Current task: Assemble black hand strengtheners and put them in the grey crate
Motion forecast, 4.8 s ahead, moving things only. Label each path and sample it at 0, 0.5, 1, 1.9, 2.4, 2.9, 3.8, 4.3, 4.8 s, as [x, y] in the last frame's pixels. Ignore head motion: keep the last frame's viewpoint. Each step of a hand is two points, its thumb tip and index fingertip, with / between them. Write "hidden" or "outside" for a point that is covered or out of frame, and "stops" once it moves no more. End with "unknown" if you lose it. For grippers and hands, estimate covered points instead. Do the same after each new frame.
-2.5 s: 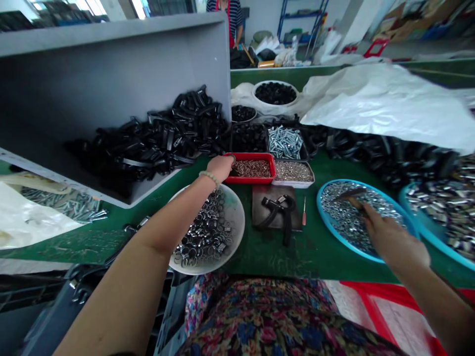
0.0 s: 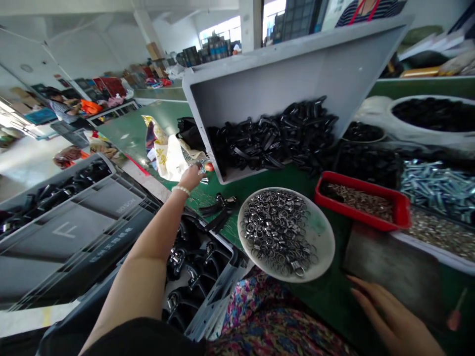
piece of fruit: [209, 167] [290, 239] hidden hidden hidden hidden hidden hidden hidden
black adjustment knob: hidden hidden hidden hidden hidden hidden [388, 155] [425, 248] [436, 289]
silver bolt: hidden hidden hidden hidden hidden hidden outside [443, 264] [452, 285]
right hand: [354, 298]/[345, 282] [399, 339]/[382, 300] unknown

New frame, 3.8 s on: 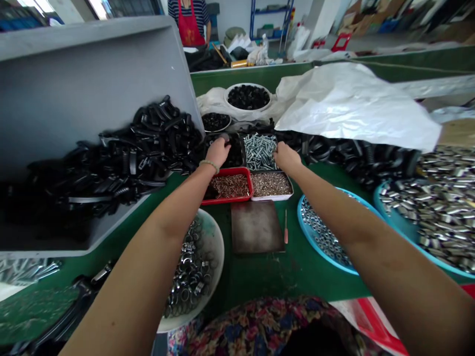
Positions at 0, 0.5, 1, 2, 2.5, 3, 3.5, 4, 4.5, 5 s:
black adjustment knob: [226, 141] [244, 223] [252, 254] [258, 262] [258, 274] [341, 271] [354, 266] [285, 267] [275, 276] [282, 272]
silver bolt: [275, 149] [252, 229] [258, 242] [253, 248] [251, 259] [330, 257] [347, 252] [276, 252] [264, 266] [269, 262]
metal ring hook: hidden hidden hidden hidden [246, 251] hidden hidden hidden [267, 270] [273, 264]
small silver nut: hidden hidden hidden hidden hidden hidden [332, 235] [273, 243] [257, 258] [261, 261]
left hand: [228, 146]/[229, 142] [241, 226]/[239, 218] [258, 259]/[253, 244] [198, 229]/[194, 228] [252, 258]/[245, 250] [318, 249]/[317, 235] [335, 239]/[334, 240] [271, 246]/[271, 234] [256, 263]/[259, 252] [264, 268]/[265, 257]
right hand: [275, 153]/[277, 148] [251, 233]/[251, 231] [257, 264]/[257, 234] [260, 268]/[254, 260] [264, 282]/[254, 277] [342, 273]/[339, 263] [356, 270]/[354, 260] [291, 270]/[282, 260] [274, 278]/[268, 271] [283, 279]/[276, 258]

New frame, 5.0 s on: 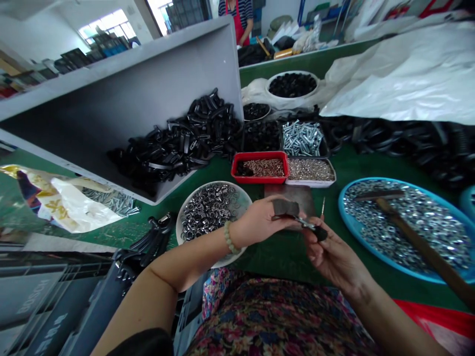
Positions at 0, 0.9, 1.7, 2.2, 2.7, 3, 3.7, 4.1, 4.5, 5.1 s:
black adjustment knob: [320, 233] [323, 244] [313, 228] [313, 230] [309, 249] [311, 241] [314, 243] [332, 245] [315, 251] [310, 239]
silver bolt: [307, 224] [310, 236] [303, 219] [304, 218] [302, 225] [301, 229] [304, 230] [314, 233] [302, 238] [302, 229]
metal ring hook: [310, 226] hidden [300, 216] [301, 215] hidden hidden hidden [308, 228] [298, 234] [299, 225]
small silver nut: [299, 220] [305, 233] hidden hidden hidden hidden hidden hidden hidden hidden
black slotted handle: hidden hidden [198, 143] [226, 179] [268, 232] [279, 218] [283, 219] [282, 221] [282, 224] [283, 229]
left hand: [302, 224]/[303, 218] [292, 223]/[310, 237] [216, 150]/[212, 152] unknown
right hand: [321, 238]/[314, 223] [329, 249]/[318, 234] [316, 229]/[310, 223] [315, 231]/[311, 224] [312, 257]/[298, 247] [319, 251]/[304, 239] [317, 249]/[310, 239] [333, 249]/[325, 241] [318, 250]/[310, 243] [313, 244]/[308, 235]

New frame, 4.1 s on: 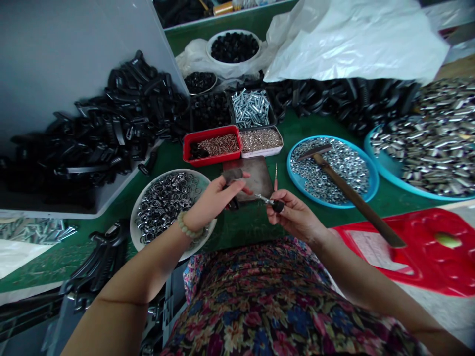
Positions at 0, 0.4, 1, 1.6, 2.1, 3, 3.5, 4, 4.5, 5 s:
wooden-handled hammer: [346, 189] [346, 189] [346, 189] [346, 189] [346, 189] [346, 189] [346, 189] [340, 179] [277, 186] [353, 182]
black adjustment knob: [278, 206] [268, 214] [262, 205] [261, 213] [240, 197] hidden hidden hidden hidden hidden
silver bolt: [263, 199] [256, 206] [254, 198] hidden hidden hidden hidden hidden hidden hidden
metal ring hook: [258, 196] [253, 204] [252, 196] hidden hidden hidden hidden hidden hidden hidden
black slotted handle: [233, 197] [235, 199] [238, 203] [242, 206] [228, 188] [245, 184] [244, 185] [244, 183] [245, 184] [242, 171]
right hand: [278, 209]/[273, 204] [270, 213]/[264, 208] [265, 209]/[260, 203] [264, 215]/[260, 200] [238, 185]/[242, 182] [250, 166]/[248, 167] [248, 176]/[248, 178] [318, 166]/[320, 159] [266, 179]/[262, 174] [390, 156]/[392, 158]

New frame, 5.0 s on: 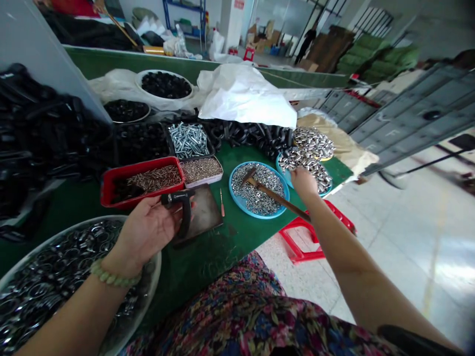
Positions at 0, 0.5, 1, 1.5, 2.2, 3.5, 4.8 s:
black slotted handle: [183, 207] [189, 216] [187, 221] [189, 219] [186, 221] [187, 241] [180, 227]
steel coil spring: hidden [302, 165] [284, 161] [307, 164] [200, 214] [189, 220] [199, 210]
black curved handle: hidden hidden hidden hidden hidden [226, 244] [180, 210]
left hand: [167, 194]/[188, 192] [195, 206]/[184, 196] [196, 215]/[185, 202] [203, 218]/[189, 201] [197, 222]/[191, 201] [189, 228]/[185, 236] [158, 180]/[162, 181]
right hand: [289, 174]/[291, 175] [297, 170]/[296, 168] [288, 156]/[292, 158] [301, 165]/[304, 162] [199, 215]/[200, 212] [195, 214]/[204, 227] [166, 175]/[166, 172]

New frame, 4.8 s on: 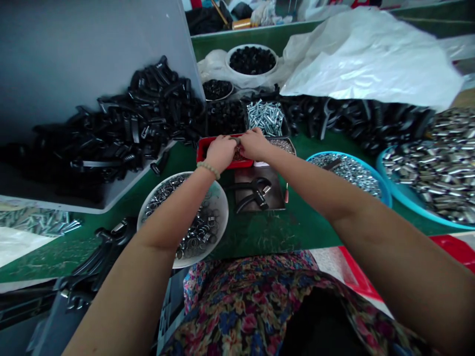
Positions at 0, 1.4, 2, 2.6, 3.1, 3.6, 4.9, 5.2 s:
wooden-handled hammer: hidden [355, 195] [316, 201] [339, 198] [359, 182] [359, 182] [359, 182] [364, 202]
black slotted handle: [246, 200] [256, 199] [258, 198] [259, 198] [254, 191] [252, 194] [258, 190] [259, 187]
black curved handle: [249, 185] [257, 184] [256, 186] [255, 183] [266, 200] stops
left hand: [237, 154]/[239, 156] [253, 188]/[257, 187] [253, 200]/[254, 193] [252, 204]/[257, 194] [254, 188]/[246, 191] [269, 145]/[266, 147] [260, 190]/[257, 191] [260, 192]/[258, 195]
right hand: [241, 151]/[241, 149] [331, 182]/[335, 176] [297, 194]/[289, 179] [329, 190]/[330, 174] [275, 151]/[276, 151] [279, 149]/[275, 149] [318, 186]/[313, 179] [350, 200]/[355, 195]

